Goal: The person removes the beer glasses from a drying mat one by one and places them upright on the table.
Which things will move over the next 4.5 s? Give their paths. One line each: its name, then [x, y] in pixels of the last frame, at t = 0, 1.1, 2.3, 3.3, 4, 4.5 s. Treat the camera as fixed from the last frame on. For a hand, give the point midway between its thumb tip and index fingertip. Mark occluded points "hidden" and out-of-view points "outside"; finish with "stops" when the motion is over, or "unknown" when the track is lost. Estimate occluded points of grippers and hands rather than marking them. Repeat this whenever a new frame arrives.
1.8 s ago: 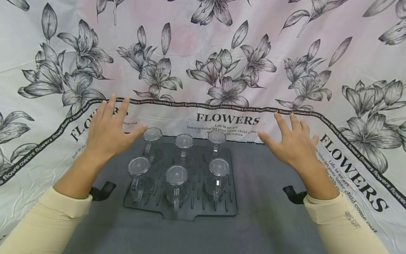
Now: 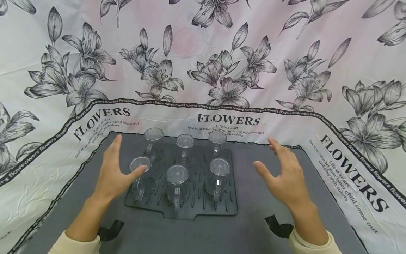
left hand: [137, 150] [138, 179] [142, 192] stops
right hand: [264, 150] [248, 163] [231, 177] [220, 186] [215, 190] [218, 191]

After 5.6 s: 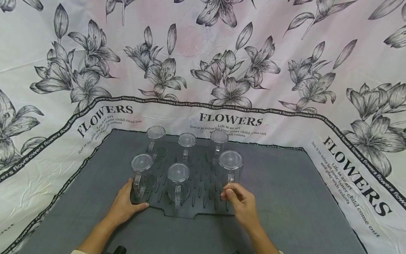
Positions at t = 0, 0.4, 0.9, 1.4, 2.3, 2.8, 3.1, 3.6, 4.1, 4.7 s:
clear beer mug with handle: [228, 173] [237, 170] [247, 164] [251, 164] [255, 166] [259, 165] [259, 165] [254, 166] [246, 168] [240, 168]
left hand: [143, 190] [144, 190] [144, 190] [144, 190] [139, 192] [126, 165] [141, 151] [179, 152] [213, 154] [219, 158]
right hand: [228, 189] [235, 188] [244, 184] [252, 183] [252, 185] [255, 186] [256, 188] [251, 192] [242, 194] [238, 195]

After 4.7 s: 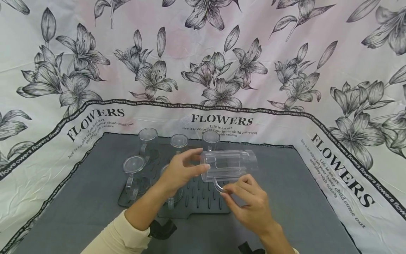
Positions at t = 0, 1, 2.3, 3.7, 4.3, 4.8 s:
clear beer mug with handle: [229, 165] [220, 165] [225, 159] [248, 149] [253, 143] [253, 143]
left hand: [209, 157] [203, 158] [211, 168] [150, 150] [133, 170] [130, 181]
right hand: [226, 191] [248, 179] [248, 173] [258, 165] [261, 157] [259, 154]

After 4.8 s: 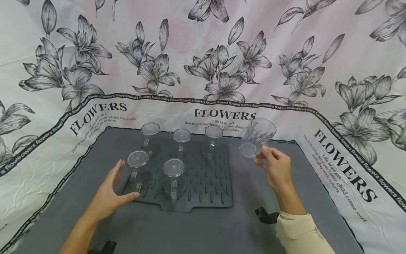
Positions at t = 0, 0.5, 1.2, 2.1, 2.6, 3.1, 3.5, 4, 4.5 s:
clear beer mug with handle: [257, 138] [253, 139] [250, 144] [249, 149] stops
left hand: [134, 175] [135, 182] [138, 187] unknown
right hand: [262, 150] [259, 150] [256, 153] [254, 157] [255, 158] [266, 153] [272, 149] [272, 146] [262, 155]

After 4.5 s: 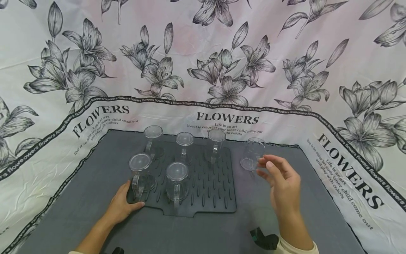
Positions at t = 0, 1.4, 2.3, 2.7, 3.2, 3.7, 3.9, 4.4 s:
clear beer mug with handle: [177, 182] [177, 182] [177, 182] [177, 182] [178, 182] [176, 184] [179, 180] [199, 168]
right hand: [268, 159] [204, 181] [186, 191] [182, 195] [177, 200] [183, 199] [188, 195] [205, 185]

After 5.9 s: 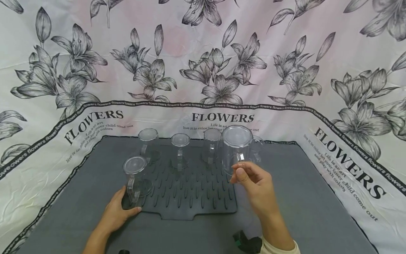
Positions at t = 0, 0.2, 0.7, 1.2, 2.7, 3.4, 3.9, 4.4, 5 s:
clear beer mug with handle: [236, 150] [238, 149] [234, 152] [232, 154] [227, 160] [212, 164] [202, 161] [205, 157] [208, 161]
right hand: [238, 169] [241, 168] [244, 169] [238, 174] [228, 184] [214, 191] [234, 166] [224, 170] [229, 171]

